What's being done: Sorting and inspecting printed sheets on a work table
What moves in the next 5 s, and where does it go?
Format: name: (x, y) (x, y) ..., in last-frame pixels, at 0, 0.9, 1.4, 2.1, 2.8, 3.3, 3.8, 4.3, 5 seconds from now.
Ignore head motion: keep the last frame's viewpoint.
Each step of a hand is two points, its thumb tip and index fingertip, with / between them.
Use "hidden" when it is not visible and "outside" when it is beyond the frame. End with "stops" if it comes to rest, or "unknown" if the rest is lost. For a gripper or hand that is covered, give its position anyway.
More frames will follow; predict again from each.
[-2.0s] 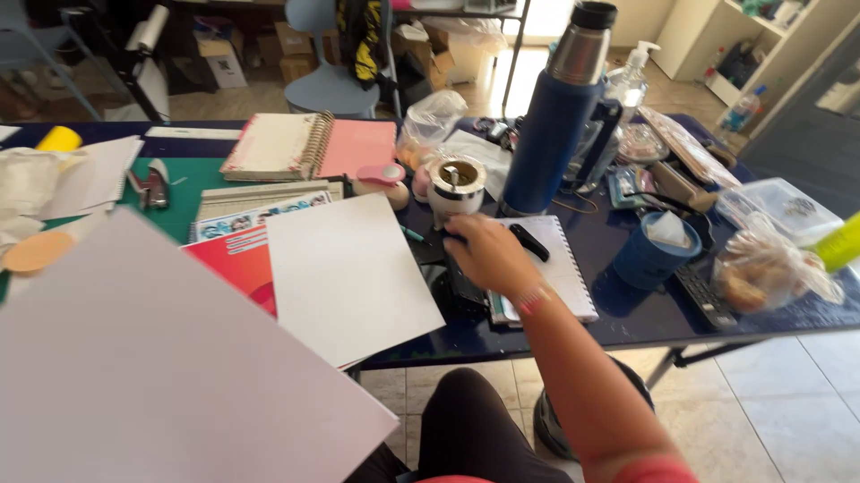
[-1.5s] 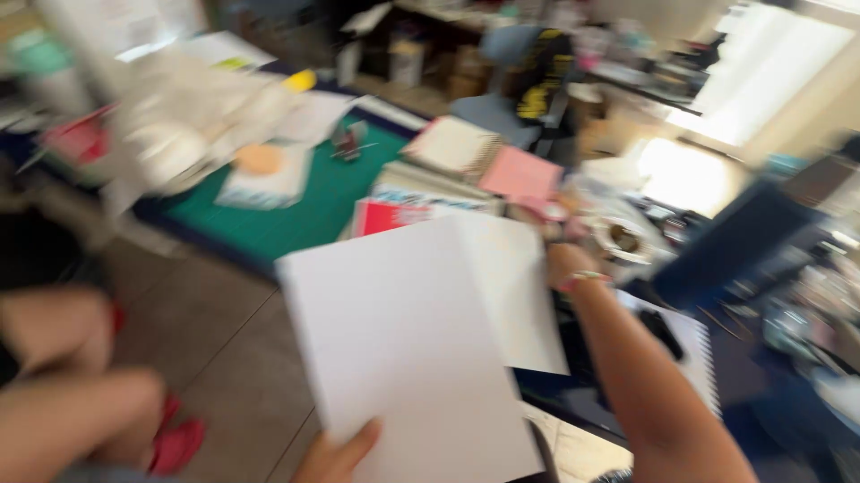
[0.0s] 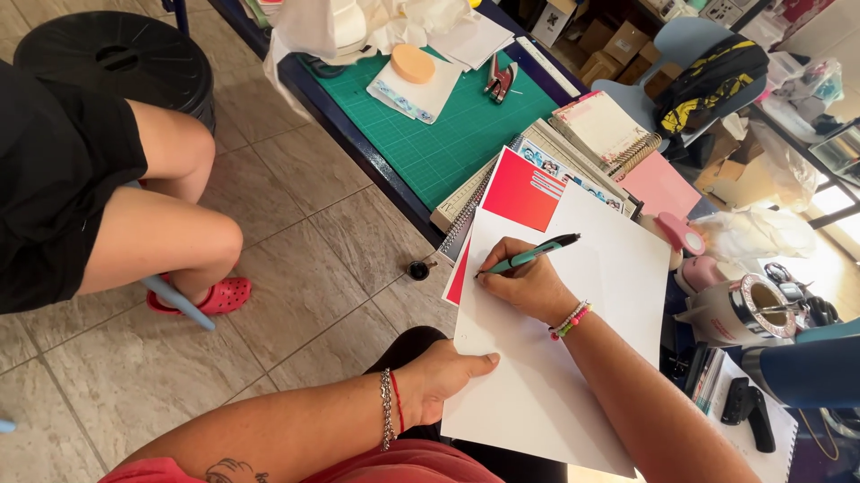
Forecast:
white sheet with small marks along its edge: (544, 349) (541, 350) (542, 346) (540, 344) (529, 343) (642, 284) (634, 305) (626, 294) (615, 300)
teal and black pen: (531, 254) (528, 259) (525, 305) (521, 309) (818, 362) (744, 350) (730, 341) (702, 317) (701, 328)
left hand: (499, 357)/(501, 357) (498, 358)/(499, 353) (500, 361)/(501, 355) (501, 363)/(502, 354) (479, 368)/(491, 359) (592, 293)/(582, 264) (574, 323)/(572, 261) (576, 309)/(573, 254) (474, 340)/(519, 283)
right hand: (483, 278)/(487, 274) (478, 279)/(484, 273) (483, 338)/(484, 332) (484, 342)/(478, 336) (704, 341)/(690, 319) (688, 350)/(699, 337) (691, 351)/(694, 341) (682, 334)/(681, 329) (678, 344)/(679, 340)

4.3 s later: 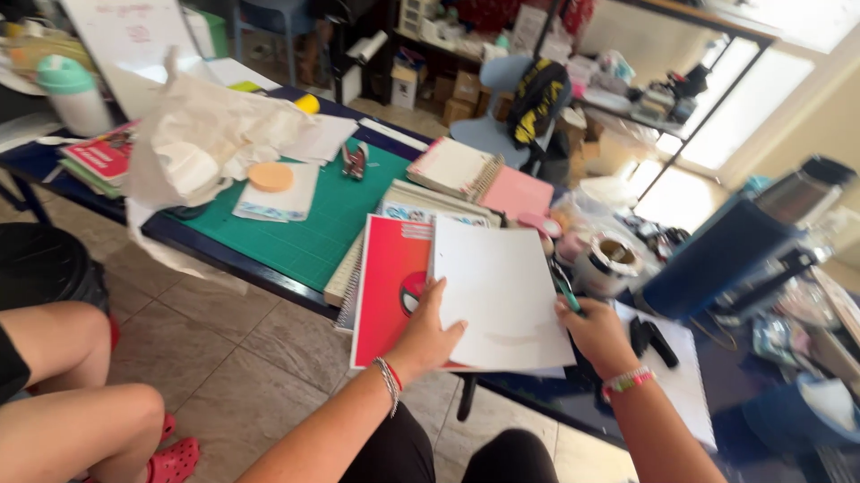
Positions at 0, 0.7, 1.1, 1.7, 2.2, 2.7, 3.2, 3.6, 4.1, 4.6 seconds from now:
white sheet with small marks along its edge: (500, 295) (494, 304) (494, 303) (497, 294) (505, 298) (509, 288) (666, 161) (484, 219) (467, 226) (463, 235)
teal and black pen: (564, 287) (562, 297) (547, 286) (552, 274) (547, 276) (564, 268) (762, 289) (587, 264) (547, 262) (542, 267)
red Spider-Man print with white back: (396, 288) (396, 288) (397, 291) (397, 299) (397, 316) (270, 250) (366, 210) (375, 221) hidden hidden
left hand: (464, 327)/(444, 281) (385, 396)/(402, 327) (343, 346)/(379, 335) (314, 340)/(349, 333) (350, 353)/(356, 334) (165, 261)/(139, 239) (277, 167)/(276, 163) (371, 165)/(387, 173) (407, 220)/(394, 232) (409, 231)/(396, 216)
right hand: (557, 307)/(558, 303) (551, 318)/(555, 313) (543, 307)/(553, 317) (545, 300)/(555, 302) (551, 300)/(563, 291) (561, 291)/(569, 297) (690, 268)/(712, 277) (553, 267)/(564, 266) (517, 270)/(525, 272) (513, 274)/(529, 257)

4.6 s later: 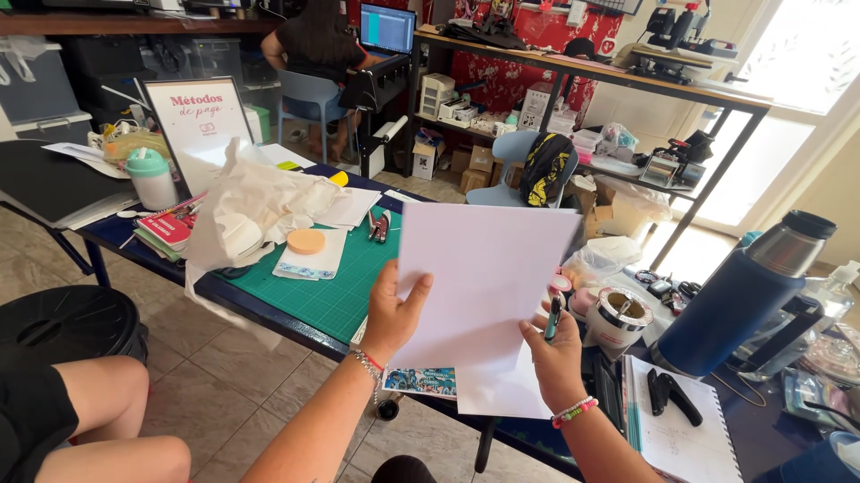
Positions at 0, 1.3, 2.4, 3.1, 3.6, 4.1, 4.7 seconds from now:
white sheet with small marks along its edge: (477, 286) (486, 262) (497, 272) (488, 258) (499, 241) (498, 267) (513, 323)
teal and black pen: (552, 317) (559, 313) (560, 323) (571, 297) (572, 295) (566, 314) (610, 375)
left hand: (428, 281)/(417, 269) (435, 289)/(415, 277) (426, 295)/(422, 297) (421, 277)/(419, 288) (420, 279)/(420, 287) (424, 303)/(423, 315) (437, 374)/(436, 384)
right hand: (525, 323)/(540, 307) (534, 306)/(541, 311) (532, 315)/(527, 328) (540, 302)/(539, 316) (539, 295)/(536, 305) (537, 312)/(535, 323) (574, 374)/(572, 393)

